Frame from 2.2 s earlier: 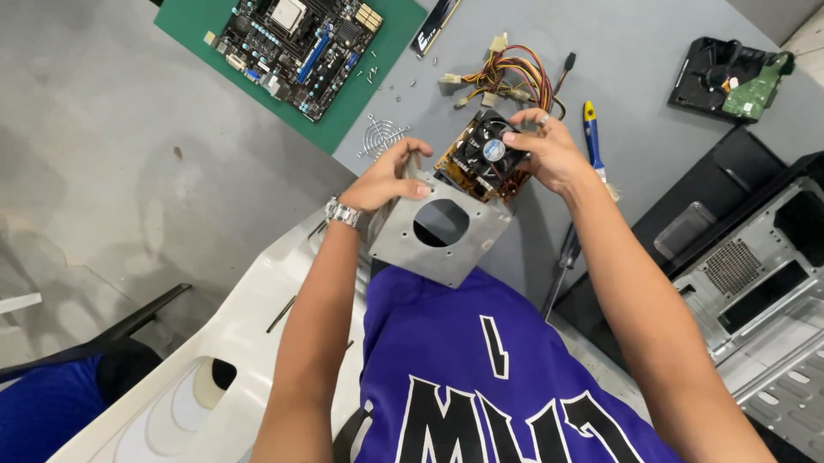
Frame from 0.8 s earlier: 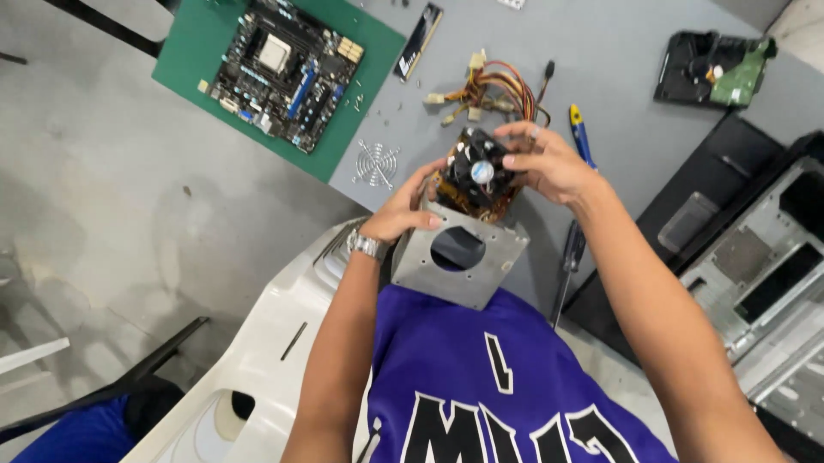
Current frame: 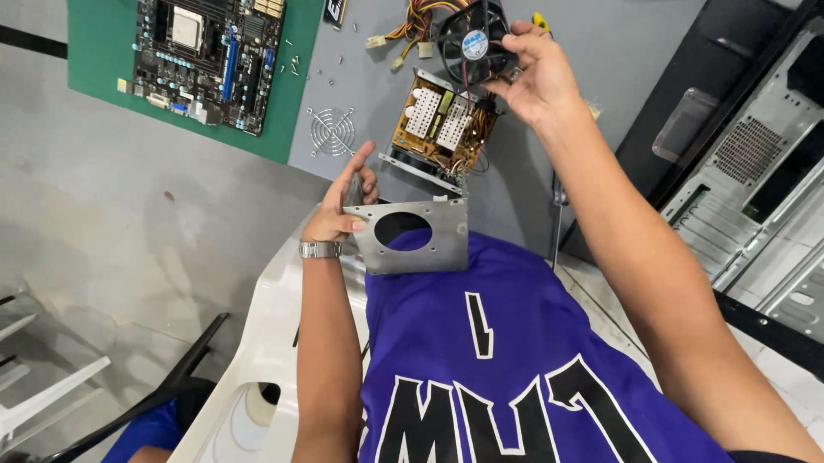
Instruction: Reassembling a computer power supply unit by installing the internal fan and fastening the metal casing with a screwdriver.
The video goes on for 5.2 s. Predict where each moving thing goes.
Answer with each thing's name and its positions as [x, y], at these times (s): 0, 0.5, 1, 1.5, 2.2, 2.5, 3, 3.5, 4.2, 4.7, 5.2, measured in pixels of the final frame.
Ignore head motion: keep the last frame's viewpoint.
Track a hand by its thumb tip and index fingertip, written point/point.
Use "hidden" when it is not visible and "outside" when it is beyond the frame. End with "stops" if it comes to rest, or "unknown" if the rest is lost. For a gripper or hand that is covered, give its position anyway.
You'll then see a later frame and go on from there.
black cooling fan: [474, 45] [590, 75] [580, 92] [580, 92] [580, 92] [581, 86] [567, 80] [460, 145] [452, 181] [458, 197] [455, 207]
grey metal power supply cover: [409, 234] [365, 247] [390, 235] [397, 226] [386, 239] [380, 245] [405, 230] [428, 222] [441, 207] [455, 212] [446, 216]
left hand: [363, 221]/[370, 145] [308, 249]/[315, 183] [347, 208]/[366, 145] [368, 192]/[386, 142] [366, 219]/[359, 158] [359, 225]/[350, 172] [393, 226]/[373, 148] [435, 198]/[404, 123] [428, 171]/[389, 124] [442, 185]/[410, 151] [445, 199]/[402, 147]
right hand: [507, 47]/[516, 30] [601, 89]/[621, 71] [478, 169]/[480, 166] [470, 160]/[471, 160] [576, 111]/[588, 124] [588, 89]/[607, 95] [593, 78]/[611, 60] [459, 121]/[451, 106] [460, 144]/[439, 132] [465, 165]/[438, 155] [464, 204]/[468, 192]

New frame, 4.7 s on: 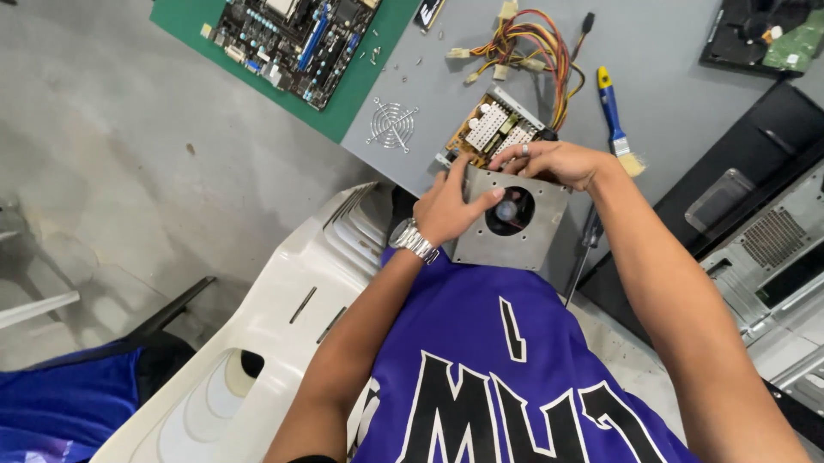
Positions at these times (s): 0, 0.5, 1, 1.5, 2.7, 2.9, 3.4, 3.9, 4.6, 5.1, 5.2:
black cooling fan: [509, 208] [508, 218] [492, 178] [478, 163] [489, 168] stops
grey metal power supply cover: [509, 220] [504, 223] [488, 181] [476, 171] [486, 179] stops
clear-handled screwdriver: [586, 248] [586, 248] [586, 248] [586, 248] [656, 244] [579, 184] [494, 153] [503, 165] [678, 222] [607, 224] [611, 224]
small silver screw: hidden hidden hidden hidden [399, 71] [404, 146] [383, 151] [385, 133] [559, 242] hidden hidden
left hand: [504, 192]/[474, 155] [501, 205]/[469, 149] [470, 163]/[449, 120] [455, 145]/[449, 123] [415, 76]/[416, 80] [403, 138]/[407, 130] [372, 150]/[385, 144] [376, 136]/[390, 136] [394, 164]/[395, 106] [389, 152]/[383, 121] [389, 140]/[385, 115]
right hand: [520, 181]/[495, 166] [510, 217]/[515, 207] [489, 166]/[489, 162] [477, 154]/[479, 143] [642, 247]/[664, 248] [571, 193]/[611, 189] [477, 162]/[521, 150] [482, 173]/[527, 167] [646, 222]/[672, 216] [596, 232]/[620, 223] [598, 231]/[623, 221]

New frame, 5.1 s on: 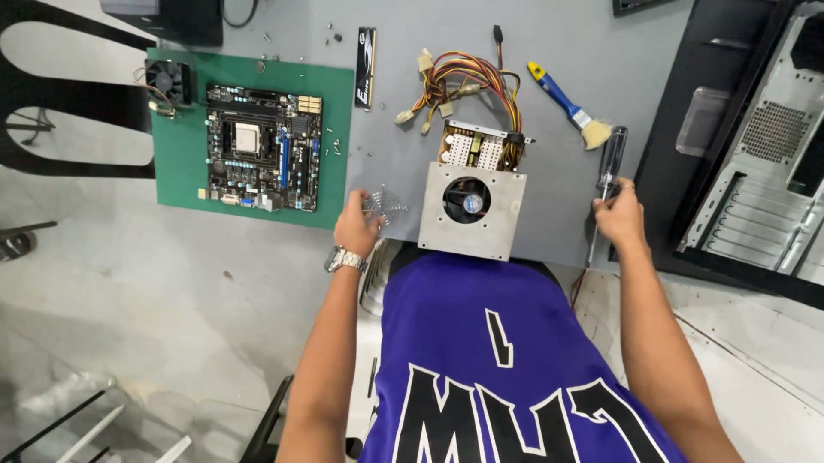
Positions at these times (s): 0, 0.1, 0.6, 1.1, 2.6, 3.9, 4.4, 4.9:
round wire fan grille: [381, 206] [377, 203] [400, 287] [459, 289] stops
left hand: [383, 219]/[366, 197] [377, 212]/[364, 194] [404, 270]/[424, 267] [451, 241]/[462, 259] [444, 240]/[456, 255] stops
right hand: [600, 201]/[617, 183] [600, 200]/[618, 181] [491, 182]/[488, 156] [455, 196]/[445, 168] [461, 192]/[450, 171] [457, 192]/[454, 179] stops

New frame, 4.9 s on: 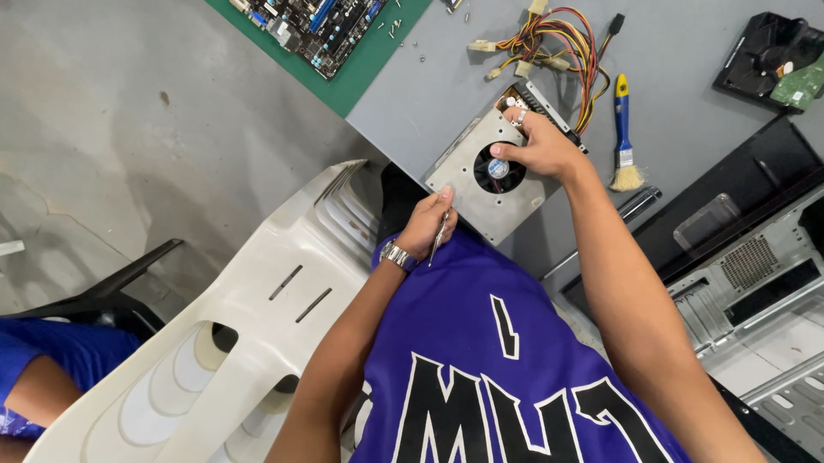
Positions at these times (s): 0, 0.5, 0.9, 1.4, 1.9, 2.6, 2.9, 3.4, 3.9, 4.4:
clear-handled screwdriver: [614, 224] [614, 224] [614, 224] [614, 224] [614, 224] [614, 224] [614, 224] [614, 224] [610, 231] [725, 235]
round wire fan grille: [439, 237] [440, 237] [438, 238] [437, 239] [427, 239] [481, 176] [510, 170] stops
left hand: [448, 188]/[454, 205] [449, 188]/[454, 208] [448, 188]/[450, 215] [449, 186]/[450, 219] [427, 187]/[438, 206] [492, 162]/[476, 130] [520, 159]/[504, 128] [520, 191]/[520, 162] stops
right hand: [490, 149]/[497, 134] [492, 147]/[499, 134] [493, 142]/[500, 130] [495, 145]/[502, 136] [496, 145]/[505, 110] [587, 259]/[605, 272] [592, 269]/[599, 276] [596, 264]/[609, 272] [571, 252]/[575, 261] [644, 236]/[641, 242]

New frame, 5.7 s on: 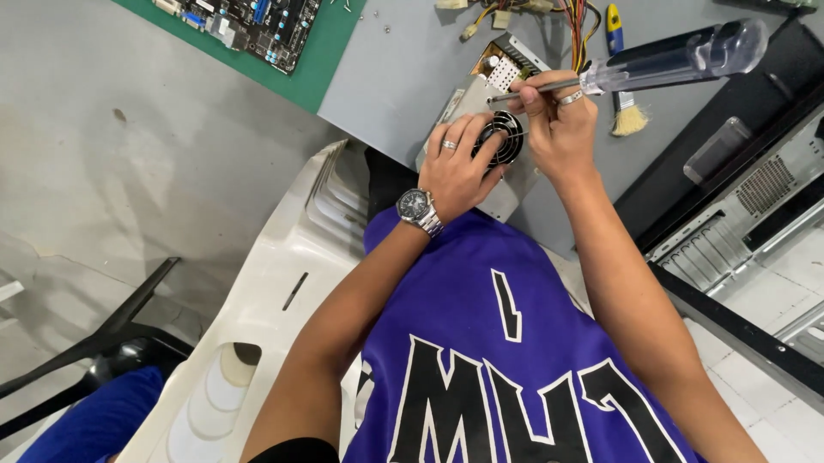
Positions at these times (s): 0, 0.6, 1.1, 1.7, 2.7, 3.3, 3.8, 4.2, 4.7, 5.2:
black cooling fan: [500, 138] [500, 138] [500, 138] [499, 139] [493, 155] [490, 160] [487, 164] [485, 167] [495, 169] [504, 176]
grey metal power supply cover: [492, 149] [492, 149] [492, 149] [497, 153] [490, 168] [489, 176] [488, 181] [486, 182] [502, 180] [513, 183]
clear-handled screwdriver: [605, 77] [540, 121] [558, 105] [564, 125] [549, 180] [501, 225] [485, 208] [529, 200] [499, 284] [484, 313]
round wire fan grille: [498, 138] [497, 142] [496, 139] [498, 139] [493, 152] [490, 155] [488, 159] [485, 161] [496, 164] [508, 173]
left hand: [504, 160]/[502, 134] [506, 159]/[501, 132] [504, 148]/[489, 106] [506, 145]/[487, 78] [494, 147]/[489, 121] [494, 142]/[523, 123] [492, 147]/[515, 133] [483, 161]/[512, 132] [480, 150]/[521, 105] [496, 169]/[515, 121]
right hand: [526, 89]/[527, 90] [501, 105]/[500, 99] [496, 103]/[512, 103] [498, 109]/[511, 110] [504, 127]/[500, 128] [498, 175]/[508, 144] [515, 290]/[515, 248] [542, 269]/[554, 223] [484, 338]/[507, 314] [469, 356]/[492, 341]

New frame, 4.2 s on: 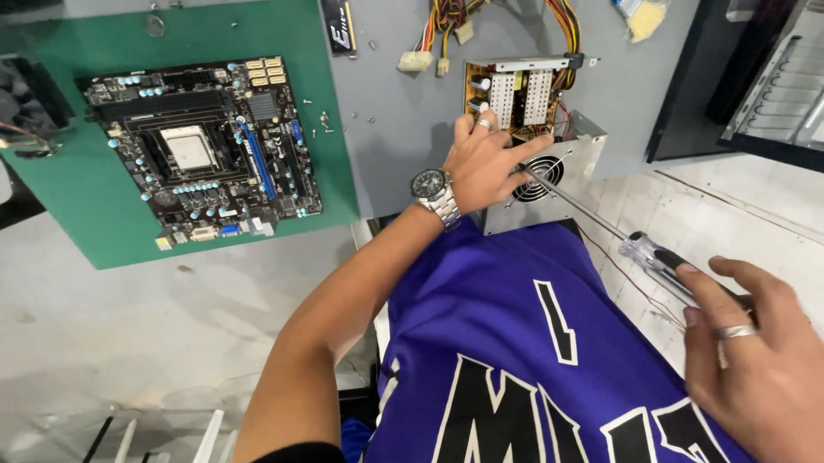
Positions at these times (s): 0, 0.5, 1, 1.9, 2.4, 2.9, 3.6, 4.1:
black cooling fan: [538, 177] [553, 180] [571, 186] [566, 178] [564, 174] [553, 159] [547, 168] hidden
grey metal power supply cover: [543, 183] [562, 179] [579, 177] [591, 181] [561, 183] [544, 171] [565, 161] [567, 182]
clear-handled screwdriver: [633, 244] [629, 294] [625, 314] [623, 321] [706, 217] [629, 113] [630, 103] [630, 103]
round wire fan grille: [538, 177] [555, 182] [574, 188] [589, 195] [565, 175] [553, 159] hidden hidden
left hand: [535, 177]/[548, 137] [528, 171]/[549, 118] [558, 186]/[553, 139] [562, 194]/[572, 156] [567, 174]/[547, 152] [562, 141]/[541, 116] [540, 198]/[529, 162] [586, 189]/[536, 190]
right hand: [690, 313]/[679, 268] [651, 359]/[652, 316] [638, 365]/[645, 333] [625, 362]/[633, 331] [684, 252]/[694, 232] [611, 121]/[610, 115] [558, 193]/[583, 104] [554, 194]/[581, 117]

